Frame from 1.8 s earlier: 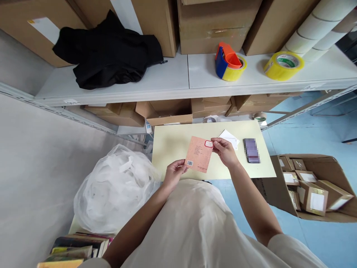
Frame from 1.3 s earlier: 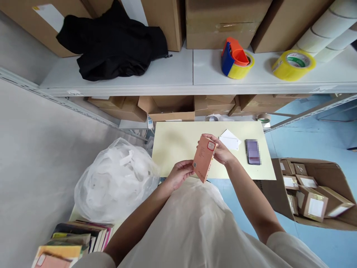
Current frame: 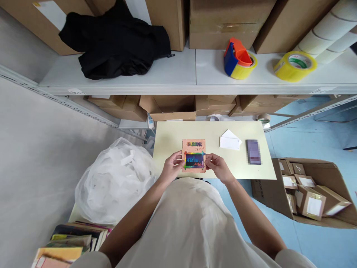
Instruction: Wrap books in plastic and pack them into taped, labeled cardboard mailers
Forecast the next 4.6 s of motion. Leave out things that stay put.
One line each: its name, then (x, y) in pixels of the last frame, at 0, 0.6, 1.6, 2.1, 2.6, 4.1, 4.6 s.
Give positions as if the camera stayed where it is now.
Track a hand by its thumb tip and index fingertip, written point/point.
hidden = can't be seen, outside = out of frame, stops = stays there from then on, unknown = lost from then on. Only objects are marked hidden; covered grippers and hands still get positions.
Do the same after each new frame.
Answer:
small pink book: (194, 156) (172, 140) (164, 130) stops
orange and blue tape dispenser: (239, 60) (239, 60) (239, 60) (239, 60) (241, 63) (226, 156) (226, 156)
left hand: (186, 162)/(183, 152) (165, 146)/(164, 137) (164, 137)/(165, 133) (219, 91)/(215, 88) (241, 65)/(234, 65) (207, 170)/(205, 164) (143, 185)/(140, 177)
right hand: (205, 161)/(204, 159) (177, 141)/(178, 142) (181, 144)/(181, 143) (247, 88)/(251, 83) (250, 62)/(250, 60) unknown

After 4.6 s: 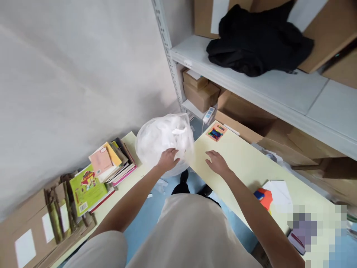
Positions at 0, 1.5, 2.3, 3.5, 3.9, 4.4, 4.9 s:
translucent plastic wrapping sheet: hidden (168, 141) (193, 151) (227, 167) (224, 164) stops
left hand: (178, 159)/(179, 152) (171, 148)/(173, 146) (179, 130)/(182, 132) (200, 153)/(200, 142) (207, 155)/(211, 138) (208, 162)/(214, 159) (210, 164)/(214, 158)
right hand: (207, 159)/(204, 154) (171, 143)/(171, 144) (224, 139)/(245, 121) (251, 184)/(255, 179) (245, 184)/(251, 179) (229, 185)/(229, 178) (234, 188)/(228, 186)

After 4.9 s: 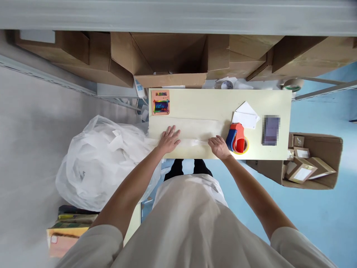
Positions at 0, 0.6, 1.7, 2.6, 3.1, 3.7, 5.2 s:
small pink book: (161, 102) (161, 102) (175, 108) (208, 136) (207, 138) (190, 131) (194, 135)
translucent plastic wrapping sheet: (190, 134) (188, 137) (184, 138) (185, 137) (185, 136) (179, 134) (193, 140)
left hand: (179, 141)/(180, 131) (176, 154)/(172, 133) (168, 118)/(167, 114) (201, 148)/(205, 142) (201, 149)/(204, 142) (181, 135)/(184, 138) (191, 144)/(189, 142)
right hand: (212, 144)/(207, 145) (207, 159)/(208, 157) (181, 118)/(181, 113) (213, 151)/(216, 141) (213, 146)/(214, 146) (183, 149)/(184, 142) (190, 152)/(191, 146)

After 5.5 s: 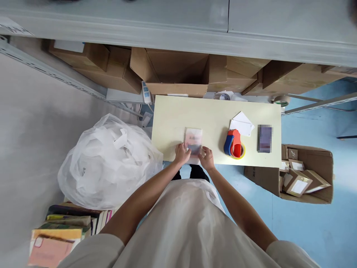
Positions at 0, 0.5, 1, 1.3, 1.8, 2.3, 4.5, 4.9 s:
small pink book: (193, 142) (203, 138) (188, 137) (188, 138) (171, 115) (167, 109) hidden hidden
translucent plastic wrapping sheet: (193, 144) (203, 140) (188, 138) (188, 139) (171, 116) (167, 110) hidden hidden
left hand: (190, 150)/(186, 145) (200, 148)/(201, 148) (181, 142)/(180, 139) (184, 148)/(179, 143) (170, 129)/(166, 125) unknown
right hand: (199, 154)/(201, 148) (201, 150)/(204, 146) (190, 149)/(193, 142) (192, 148)/(192, 143) (176, 127)/(176, 125) (173, 122)/(172, 116) outside outside

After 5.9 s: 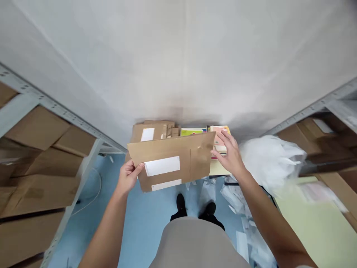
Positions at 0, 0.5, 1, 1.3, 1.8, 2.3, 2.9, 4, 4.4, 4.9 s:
cardboard mailer box with white labels: (172, 162) outside outside outside outside outside outside outside outside outside
left hand: (144, 165)/(143, 162) (253, 188)/(246, 181) outside outside outside outside (354, 216)/(341, 210) (335, 229)/(351, 228) (341, 224)/(346, 204) (351, 227)/outside
right hand: (212, 151)/(216, 134) (338, 238)/(324, 234) outside outside outside outside outside outside outside outside

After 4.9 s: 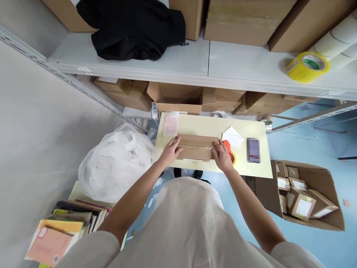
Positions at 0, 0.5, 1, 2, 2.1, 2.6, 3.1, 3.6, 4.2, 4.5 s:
orange and blue tape dispenser: (228, 151) (228, 151) (226, 151) (208, 150) (207, 150) (207, 152) (206, 152) (209, 154) stops
cardboard mailer box with white labels: (196, 147) (199, 150) (199, 148) (180, 165) (180, 165) (180, 165) (180, 165) (180, 165) (191, 161) hidden
left hand: (181, 149)/(181, 138) (186, 153)/(186, 144) (196, 160)/(196, 147) (190, 145)/(192, 141) (193, 142)/(197, 142) (196, 146)/(195, 148) (193, 145)/(194, 147) (170, 146)/(170, 149) (185, 154)/(187, 154) unknown
right hand: (214, 151)/(213, 143) (212, 152)/(211, 145) (219, 157)/(221, 158) (215, 143)/(222, 151) (215, 143)/(222, 151) (215, 145)/(222, 152) (214, 146)/(221, 153) (215, 147)/(224, 155) (213, 151)/(221, 158) (214, 151)/(221, 158)

